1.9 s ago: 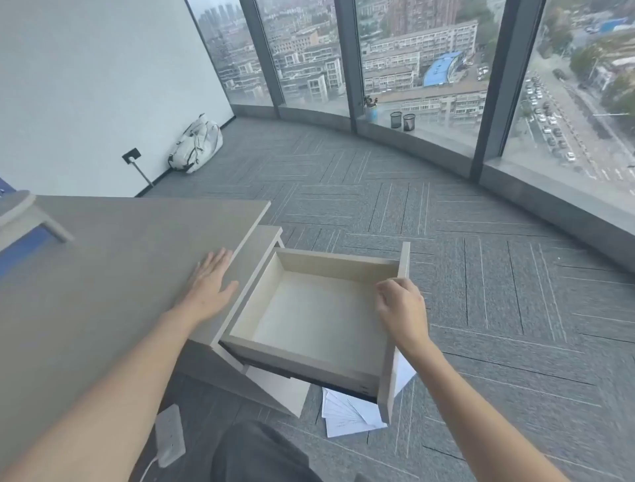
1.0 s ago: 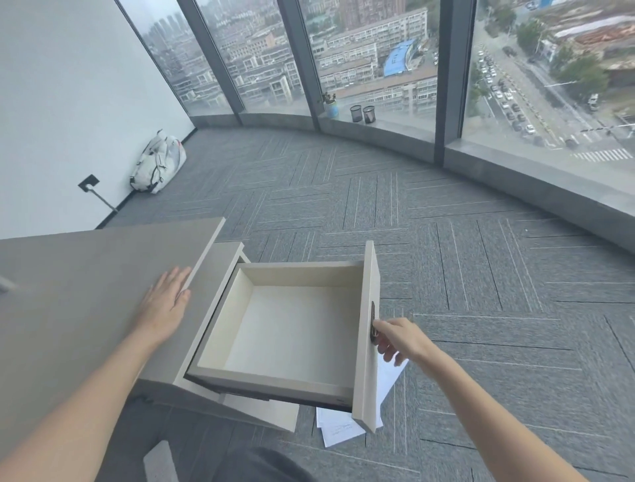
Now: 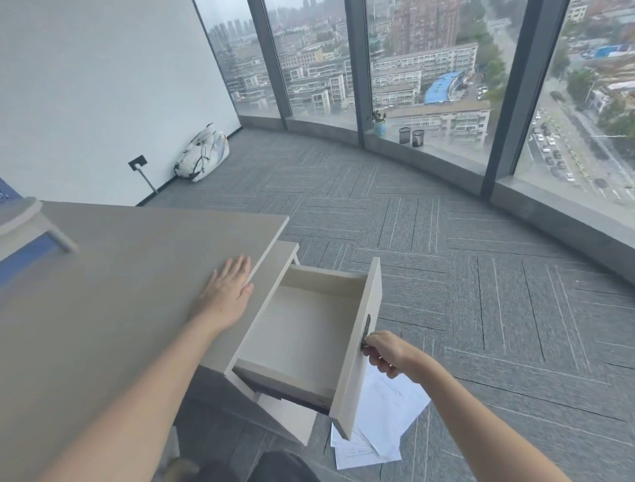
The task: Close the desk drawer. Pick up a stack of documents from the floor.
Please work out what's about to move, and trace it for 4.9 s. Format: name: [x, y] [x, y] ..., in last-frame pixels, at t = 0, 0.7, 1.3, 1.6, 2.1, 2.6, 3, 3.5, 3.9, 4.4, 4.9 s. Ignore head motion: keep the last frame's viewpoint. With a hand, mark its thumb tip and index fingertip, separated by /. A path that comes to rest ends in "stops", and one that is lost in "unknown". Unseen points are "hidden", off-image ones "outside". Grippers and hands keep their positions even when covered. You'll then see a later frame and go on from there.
light wood desk drawer with black lock: [316, 336] [287, 329] [268, 318] [267, 315] [267, 316] [265, 317] [270, 322] stops
left hand: [247, 281]/[244, 256] [247, 278]/[246, 255] [247, 279]/[248, 256] [246, 279]/[247, 256] [246, 279]/[247, 256] [246, 280]/[247, 256] [249, 282]/[246, 259] [275, 294]/[283, 281] [322, 308]/[325, 299] [344, 298]/[347, 300] [342, 307]/[343, 306]
right hand: [373, 347]/[373, 353] [304, 331]/[303, 337] [281, 327]/[278, 329] [279, 326]/[276, 328] [284, 325]/[281, 331] [291, 324]/[282, 320] [276, 327]/[283, 321] [327, 321]/[329, 309] [385, 322]/[390, 307] [396, 315]/[401, 310] [393, 295]/[397, 298]

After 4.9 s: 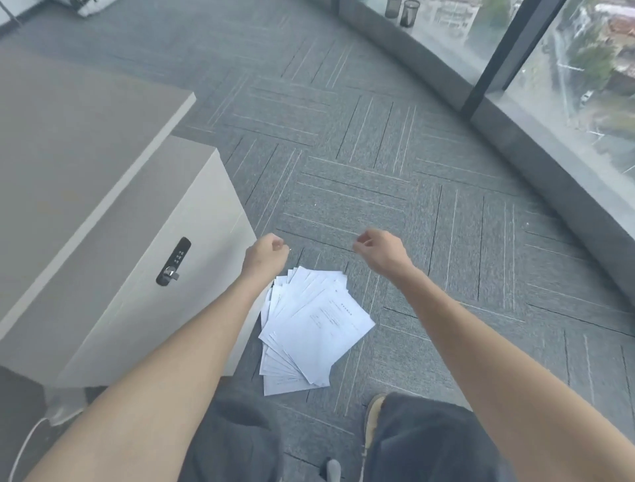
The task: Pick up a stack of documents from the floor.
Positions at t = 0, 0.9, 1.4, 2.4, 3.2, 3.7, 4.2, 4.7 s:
stack of white printed documents: [312, 328] [312, 328] [308, 327] [307, 327] [305, 328] [306, 327] [309, 327] [323, 312]
left hand: [284, 249]/[286, 246] [276, 308]/[276, 310] [273, 331]/[265, 327] [274, 328]/[271, 328] [281, 323]/[281, 320] [289, 324]/[292, 324] [293, 333]/[292, 328] [302, 317]/[306, 306]
right hand: [355, 241]/[358, 244] [338, 304]/[342, 302] [335, 338]/[351, 332] [316, 336]/[332, 315] [319, 333]/[327, 313] [310, 334]/[324, 313] [317, 330]/[332, 315] [345, 308]/[347, 310]

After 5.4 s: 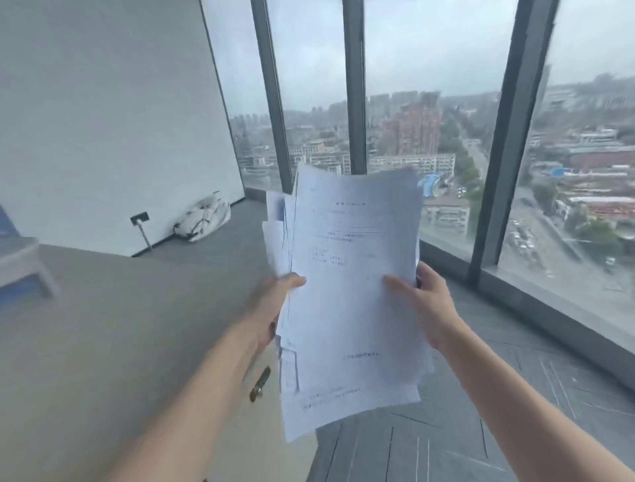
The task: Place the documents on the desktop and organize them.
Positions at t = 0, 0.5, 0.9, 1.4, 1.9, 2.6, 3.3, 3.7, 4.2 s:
stack of white printed documents: [347, 293] outside hidden hidden outside outside outside outside outside
right hand: [386, 283]/[387, 274] outside unknown

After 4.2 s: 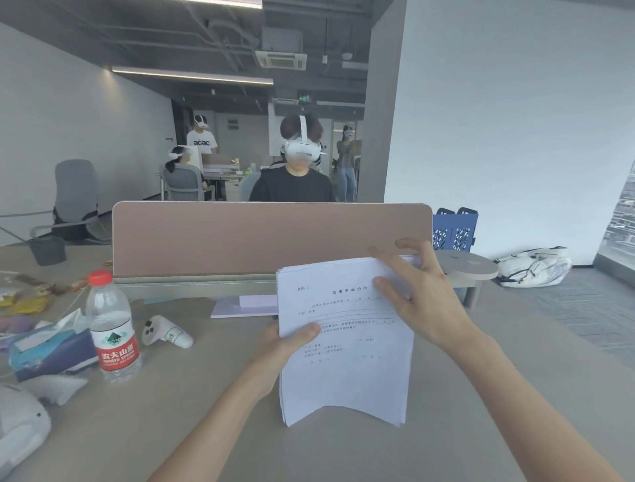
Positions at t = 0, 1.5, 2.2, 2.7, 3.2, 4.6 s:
stack of white printed documents: [346, 338] [338, 321] [329, 314] [325, 314] [358, 300] [321, 326]
left hand: [320, 328]/[322, 314] [312, 337]/[311, 335] [307, 342]/[310, 344] [299, 334]/[302, 333] [301, 314]/[320, 316] [276, 349]/[275, 345]
right hand: [380, 277]/[371, 250] [381, 318]/[383, 312] [371, 334]/[379, 351] [361, 324]/[356, 323] [383, 311]/[365, 324] [374, 353]/[368, 341]

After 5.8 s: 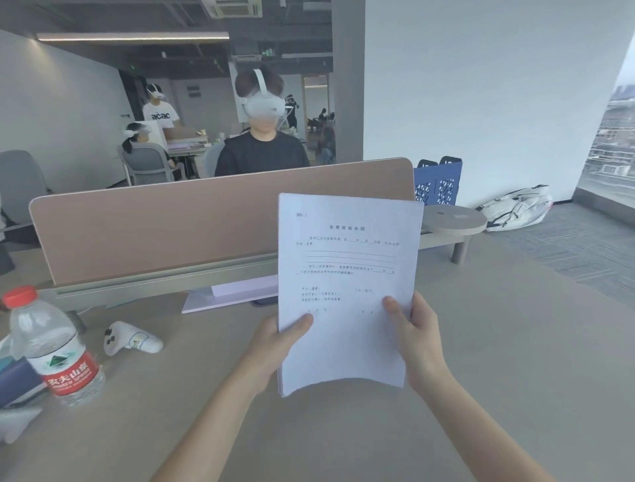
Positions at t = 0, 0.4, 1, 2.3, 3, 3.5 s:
stack of white printed documents: [345, 293] [330, 304] [378, 307] [509, 314] [508, 305] [509, 305]
left hand: [311, 316]/[318, 313] [305, 333]/[309, 326] [343, 311]/[357, 310] [481, 311]/[475, 309] stops
right hand: [389, 298]/[381, 288] [383, 329]/[377, 326] [444, 325]/[429, 319] [573, 314]/[558, 308] [567, 304]/[565, 308] [563, 304]/[551, 296]

